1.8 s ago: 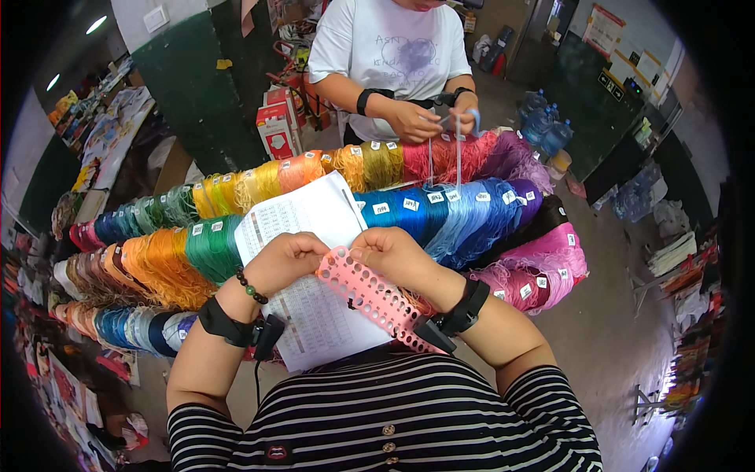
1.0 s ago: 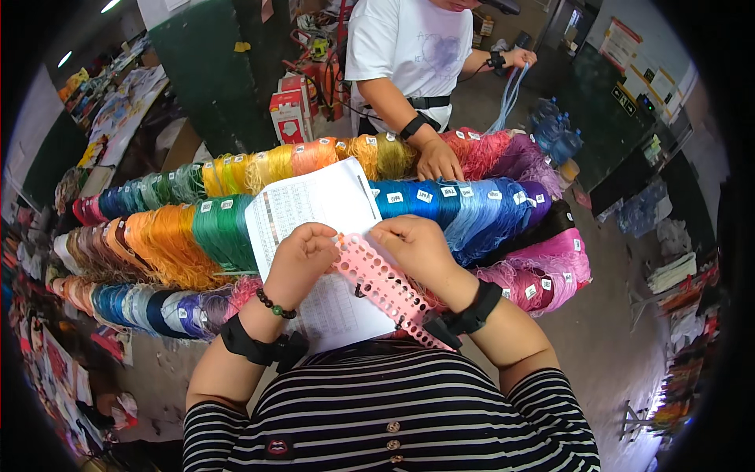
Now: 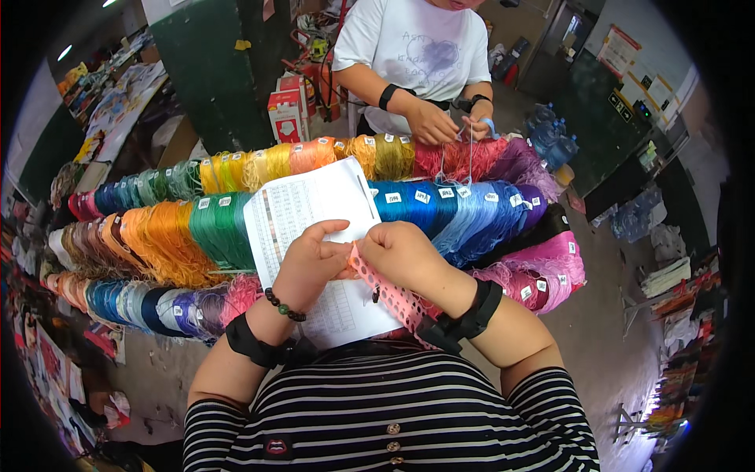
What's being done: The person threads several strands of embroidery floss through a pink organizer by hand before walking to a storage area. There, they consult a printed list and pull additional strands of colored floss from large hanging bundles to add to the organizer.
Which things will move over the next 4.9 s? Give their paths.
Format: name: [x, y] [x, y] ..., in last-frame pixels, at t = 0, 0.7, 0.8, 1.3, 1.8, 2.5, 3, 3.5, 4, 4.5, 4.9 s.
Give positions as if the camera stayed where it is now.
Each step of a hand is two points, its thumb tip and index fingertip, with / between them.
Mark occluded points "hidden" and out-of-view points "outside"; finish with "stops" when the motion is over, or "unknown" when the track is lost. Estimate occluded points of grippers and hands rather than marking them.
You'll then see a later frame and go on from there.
left hand: [350, 253]/[346, 228] [353, 254]/[343, 230] [351, 254]/[342, 231] [324, 254]/[324, 233] [327, 250]/[327, 239] [335, 255]/[339, 258] [322, 246]/[325, 249] [348, 255]/[357, 262] [344, 248]/[346, 263] [334, 252]/[342, 259] [335, 250]/[350, 259]
right hand: [365, 245]/[373, 257] [361, 247]/[368, 255] [360, 249]/[365, 253] [366, 261]/[367, 256] unknown

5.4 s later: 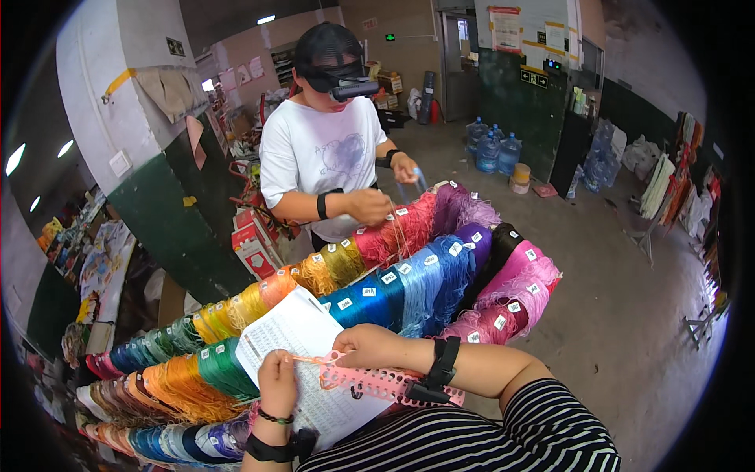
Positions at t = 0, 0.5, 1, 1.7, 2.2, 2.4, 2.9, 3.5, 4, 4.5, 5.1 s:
peach embroidery floss strand: [309, 360] [307, 362] [307, 355] [311, 357] [321, 359] [313, 358] [306, 359] [319, 359] [314, 359] [327, 361] [331, 363]
left hand: [288, 356]/[294, 362] [276, 357]/[282, 361] [280, 352]/[289, 355] [269, 355]/[281, 359] [289, 365]/[290, 361] [287, 358]/[300, 357] [290, 356]/[310, 362] [317, 363]/[326, 354] [301, 361]/[308, 360] [288, 354]/[314, 371] [318, 363]/[326, 360]

